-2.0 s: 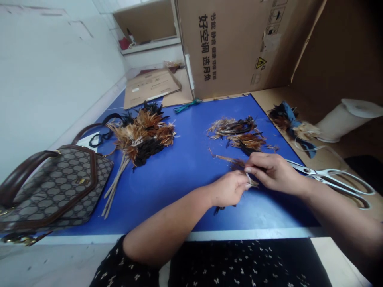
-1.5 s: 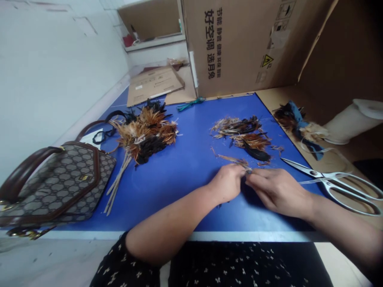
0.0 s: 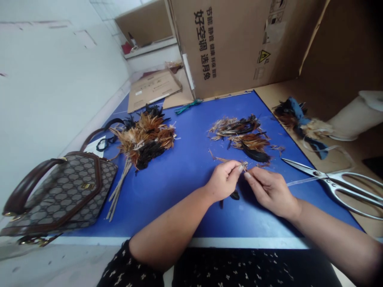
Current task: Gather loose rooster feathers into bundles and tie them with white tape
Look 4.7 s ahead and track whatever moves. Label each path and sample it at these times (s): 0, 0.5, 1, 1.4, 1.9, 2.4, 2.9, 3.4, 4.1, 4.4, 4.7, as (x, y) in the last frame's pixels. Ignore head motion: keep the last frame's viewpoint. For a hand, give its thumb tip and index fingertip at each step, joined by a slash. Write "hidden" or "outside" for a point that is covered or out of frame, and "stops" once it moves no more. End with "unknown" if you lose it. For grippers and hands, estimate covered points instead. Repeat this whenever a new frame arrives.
dark rooster feather bundle: (235, 188) (229, 189) (227, 192) (229, 191) (230, 192) (229, 192) (229, 194) stops
white tape strip: (247, 170) (254, 163) (281, 143) (248, 161) (246, 164) (246, 165) (245, 169) (247, 170) (246, 170) stops
left hand: (244, 167)/(245, 172) (241, 163)/(241, 170) (243, 168)/(242, 174) (242, 165)/(243, 171) (243, 166)/(244, 171) (243, 165)/(243, 173) (245, 169)/(242, 177) (247, 173)/(242, 181) (246, 171)/(246, 184) (248, 173)/(245, 182) (246, 170)/(247, 178)
right hand: (247, 176)/(255, 188) (259, 166)/(258, 172) (301, 144)/(297, 141) (254, 167)/(249, 161) (253, 170)/(246, 163) (251, 169)/(245, 163) (247, 171)/(247, 170) (247, 172)/(248, 173) (249, 172)/(245, 165) (249, 171)/(245, 166) (251, 170)/(246, 163)

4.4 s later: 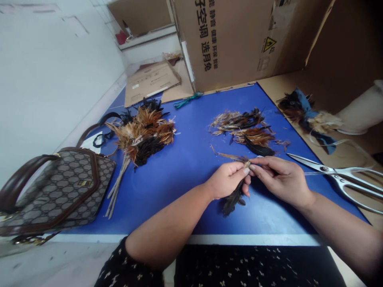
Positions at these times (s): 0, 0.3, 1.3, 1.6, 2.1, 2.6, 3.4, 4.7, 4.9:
dark rooster feather bundle: (235, 191) (235, 192) (233, 193) (234, 194) (230, 184) (234, 193) (231, 196) (236, 198) (248, 187)
white tape strip: (250, 166) (251, 163) (249, 166) (249, 167) (264, 156) (256, 167) (263, 175) (251, 177) (257, 177)
left hand: (253, 169)/(250, 179) (251, 166)/(251, 175) (251, 168)/(250, 177) (252, 169)/(251, 177) (235, 151)/(238, 162) (251, 164)/(250, 171) (255, 174)/(252, 183) (254, 184)/(253, 191) (256, 184)/(255, 193)
right hand: (254, 167)/(249, 162) (256, 166)/(250, 159) (254, 168)/(246, 158) (253, 169)/(244, 162) (267, 162)/(258, 147) (261, 176)/(251, 145) (271, 173)/(262, 167) (259, 181)/(260, 188) (257, 173)/(264, 180)

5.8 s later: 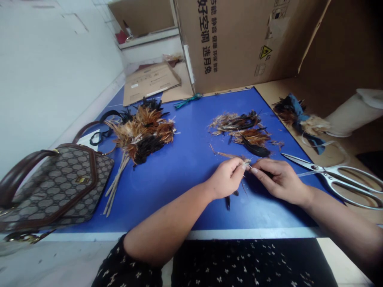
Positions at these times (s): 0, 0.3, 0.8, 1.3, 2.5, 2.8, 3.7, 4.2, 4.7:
dark rooster feather bundle: (235, 187) (236, 188) (240, 184) (242, 180) (243, 183) (245, 179) (241, 185) (241, 183) (238, 180)
left hand: (247, 166)/(246, 172) (246, 166)/(250, 169) (243, 163)/(249, 164) (243, 161)/(248, 164) (248, 163)/(250, 167) (247, 160)/(248, 165) (248, 165)/(250, 170) (242, 175)/(245, 178) (252, 159)/(249, 164)
right hand: (253, 172)/(254, 178) (249, 177)/(250, 182) (249, 175)/(261, 189) (249, 176)/(260, 189) (250, 172)/(257, 184) (249, 172)/(253, 182) (253, 175)/(256, 184) (257, 177)/(256, 183) (256, 172)/(255, 165)

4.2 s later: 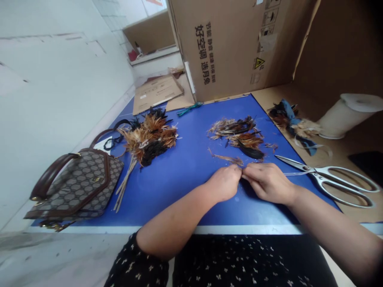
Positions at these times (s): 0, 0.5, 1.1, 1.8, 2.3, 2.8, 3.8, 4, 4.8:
dark rooster feather bundle: (236, 183) (231, 180) (233, 181) (232, 194) (232, 194) (236, 214) (241, 203) (241, 200) (239, 204)
white tape strip: (242, 169) (242, 164) (239, 166) (246, 167) (248, 171) (245, 178) (254, 165) (253, 164) (256, 170)
left hand: (236, 176)/(240, 179) (242, 160)/(242, 164) (238, 162)/(239, 164) (251, 173)/(247, 174) (248, 169)/(243, 177) (262, 192)/(253, 202) (254, 177)/(248, 183) (255, 178)/(249, 182) (248, 181)/(256, 177)
right hand: (248, 177)/(248, 182) (246, 171)/(245, 165) (240, 177)/(237, 180) (247, 164)/(249, 173) (251, 165)/(251, 166) (243, 170)/(240, 173) (256, 188)/(251, 186) (260, 184)/(256, 180) (257, 178)/(256, 177)

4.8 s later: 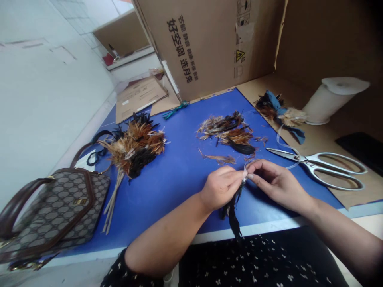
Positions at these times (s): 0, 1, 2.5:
left hand: (241, 180)/(248, 175) (235, 169)/(236, 175) (242, 184)/(245, 171)
right hand: (250, 176)/(249, 175) (255, 175)/(253, 175) (256, 185)/(252, 186)

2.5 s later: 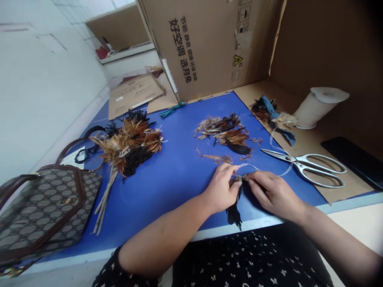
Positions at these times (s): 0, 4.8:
dark rooster feather bundle: (234, 203) (146, 142)
white tape strip: (248, 166) (232, 177)
left hand: (239, 183)/(241, 169) (156, 143)/(156, 141)
right hand: (252, 183)/(248, 184) (263, 190)/(257, 186)

